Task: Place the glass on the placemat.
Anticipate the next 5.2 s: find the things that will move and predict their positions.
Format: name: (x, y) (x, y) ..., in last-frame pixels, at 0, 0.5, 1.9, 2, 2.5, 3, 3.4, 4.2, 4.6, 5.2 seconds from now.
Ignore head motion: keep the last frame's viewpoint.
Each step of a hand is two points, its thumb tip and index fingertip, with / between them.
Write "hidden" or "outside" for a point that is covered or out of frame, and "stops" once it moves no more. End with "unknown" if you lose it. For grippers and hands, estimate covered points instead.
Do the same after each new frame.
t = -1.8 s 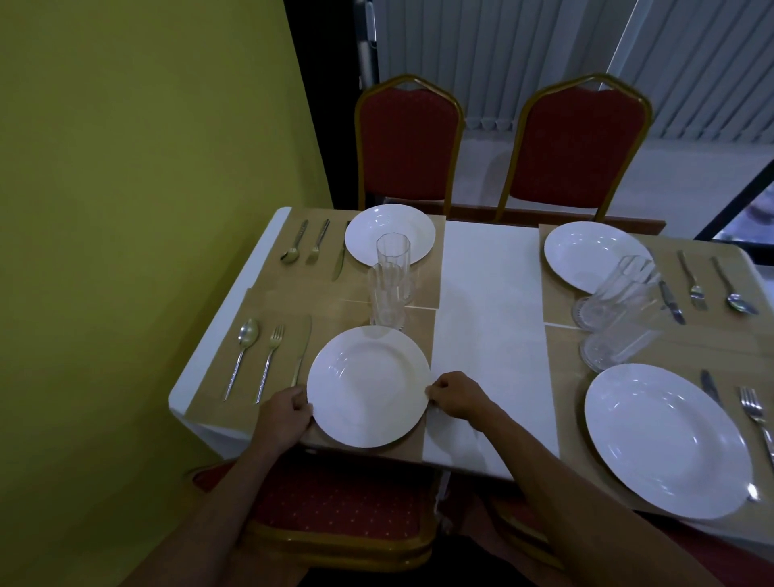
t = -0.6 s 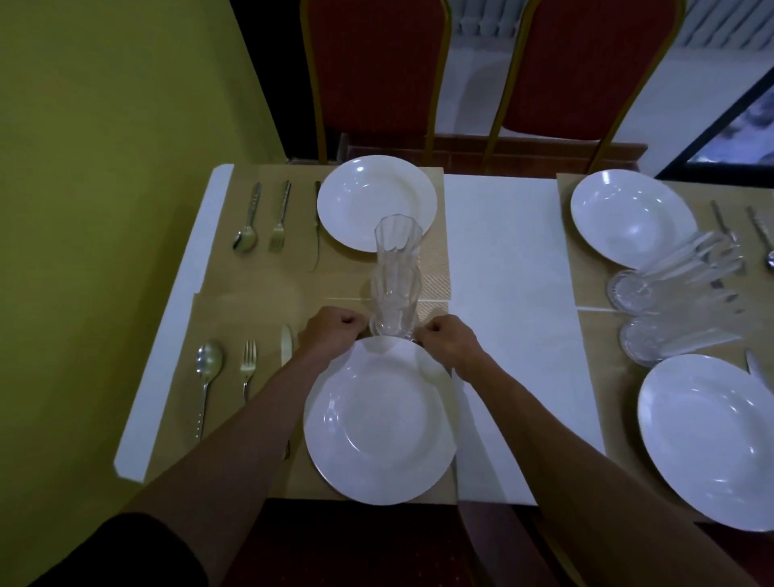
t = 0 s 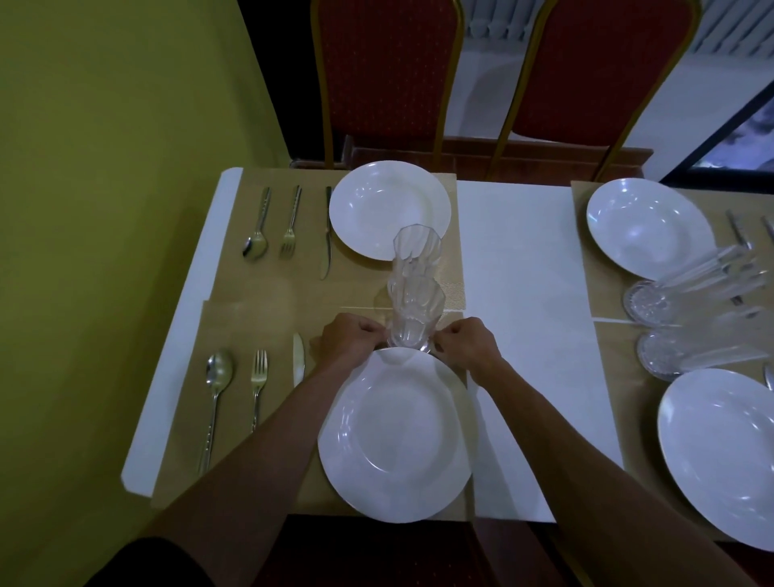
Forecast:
left hand: (384, 332)/(387, 334) (391, 335)/(396, 333) (385, 283)/(391, 285) (387, 283)/(392, 285) (398, 282)/(395, 269) (379, 300)/(383, 293) (392, 339)/(393, 336) stops
right hand: (438, 340)/(444, 354) (440, 338)/(443, 355) (435, 289)/(435, 299) (436, 288)/(435, 299) (429, 291)/(434, 288) (445, 313)/(443, 318) (447, 337)/(441, 342) (445, 327)/(442, 337) stops

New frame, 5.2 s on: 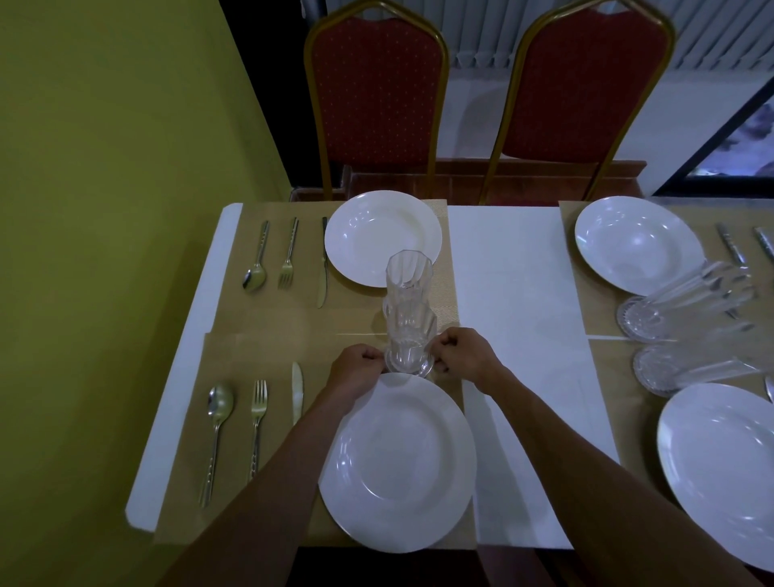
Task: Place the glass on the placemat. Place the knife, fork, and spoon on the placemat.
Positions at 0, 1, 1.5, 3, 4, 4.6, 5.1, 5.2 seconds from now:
steel table knife: (296, 397) (296, 397) (296, 397) (297, 427) (247, 437) stops
left hand: (385, 362)/(389, 362) (384, 360)/(387, 364) (333, 423)/(333, 405) (304, 475)/(297, 458) (203, 438)/(200, 438) (214, 442)/(207, 440) stops
right hand: (437, 349)/(434, 355) (436, 349)/(438, 356) (443, 400)/(448, 406) (465, 411)/(467, 416) (263, 423)/(269, 431) (250, 456)/(254, 456) stops

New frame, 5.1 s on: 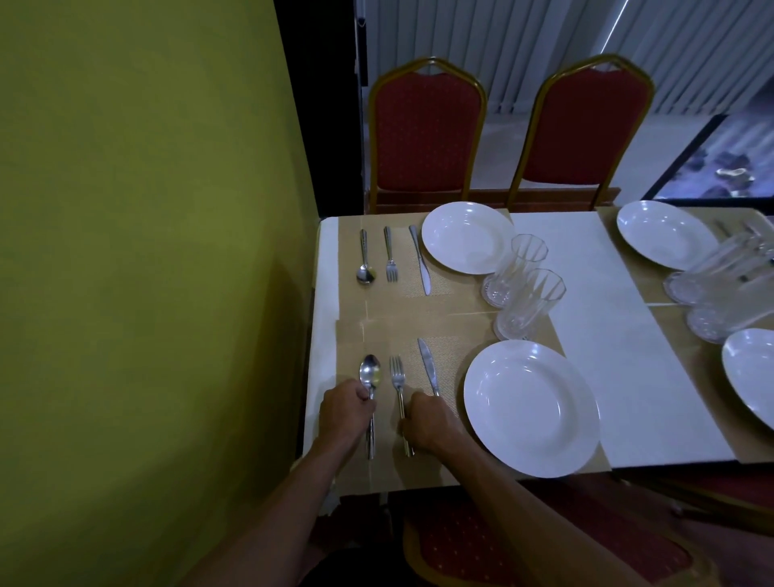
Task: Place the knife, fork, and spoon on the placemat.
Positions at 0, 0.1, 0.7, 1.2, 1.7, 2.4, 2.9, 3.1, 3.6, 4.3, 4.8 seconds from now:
steel table knife: (432, 378) (432, 378) (432, 378) (438, 393) (436, 392) stops
right hand: (401, 421)/(407, 416) (401, 421)/(408, 418) (405, 418)/(411, 416) (429, 392)/(440, 380) (430, 390)/(438, 375) (425, 391)/(435, 380) (427, 391)/(437, 385) (428, 390)/(438, 384) (428, 388)/(437, 380) (427, 388)/(435, 383) (426, 389)/(435, 371)

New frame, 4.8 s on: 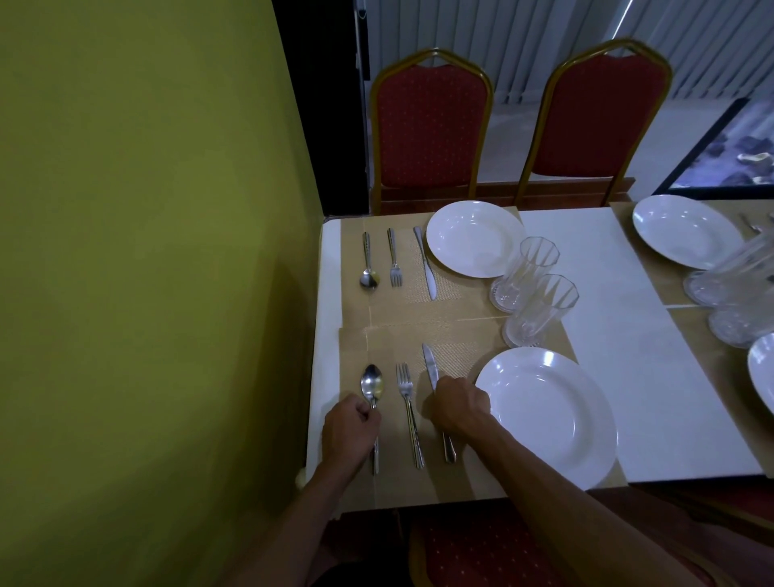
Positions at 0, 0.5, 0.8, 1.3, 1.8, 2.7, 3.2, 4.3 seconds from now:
left hand: (374, 413)/(372, 417) (372, 413)/(371, 418) (374, 410)/(372, 418) (376, 407)/(373, 412) (378, 406)/(374, 412) (356, 358)/(359, 370) (359, 315)/(358, 310) (358, 309)/(346, 291)
right hand: (432, 400)/(441, 380) (434, 402)/(443, 392) (431, 403)/(442, 386) (429, 404)/(441, 384) (436, 401)/(447, 386) (447, 392)/(453, 387) (444, 342)/(452, 339) (371, 258)/(374, 255)

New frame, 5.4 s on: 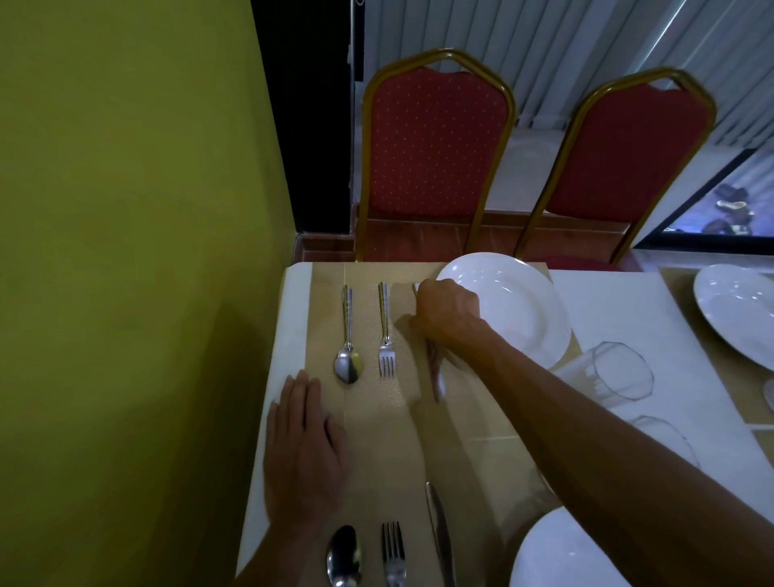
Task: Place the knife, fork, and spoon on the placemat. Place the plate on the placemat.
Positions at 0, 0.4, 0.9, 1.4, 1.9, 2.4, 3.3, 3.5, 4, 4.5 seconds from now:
left hand: (328, 419)/(311, 386) (331, 417)/(310, 384) (329, 417)/(312, 385) (329, 418)/(312, 385) (330, 414)/(312, 381) (327, 426)/(311, 390) outside outside outside outside
right hand: (420, 308)/(423, 299) (419, 313)/(427, 311) (412, 307)/(416, 288) (413, 311)/(412, 291) (415, 305)/(418, 297) (451, 406)/(466, 401) outside outside outside outside

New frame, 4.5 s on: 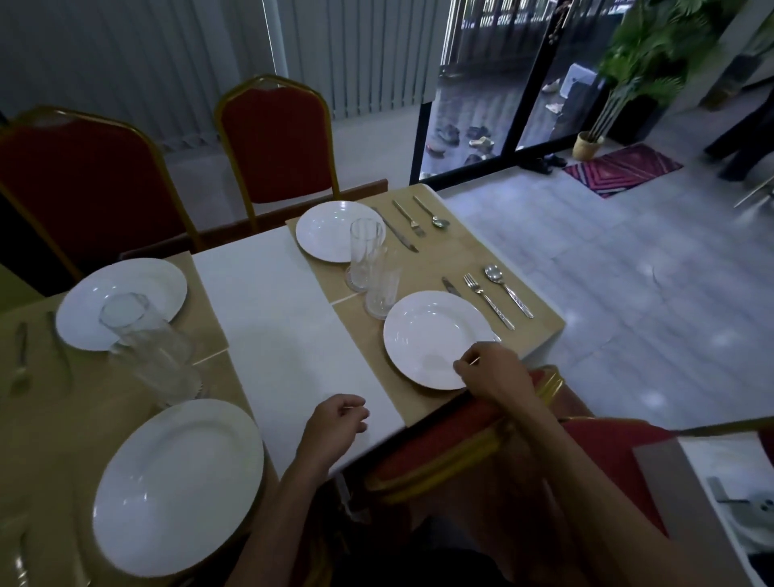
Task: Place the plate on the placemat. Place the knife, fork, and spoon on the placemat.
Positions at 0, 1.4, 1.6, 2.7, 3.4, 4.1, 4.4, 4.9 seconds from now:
left hand: (362, 409)/(367, 403) (388, 387)/(391, 381) (389, 387)/(387, 382) (503, 308)/(500, 305) (502, 310)/(498, 311) stops
right hand: (457, 363)/(461, 368) (483, 318)/(496, 318) (485, 320)/(495, 320) (511, 303)/(516, 308) (521, 298)/(529, 303) stops

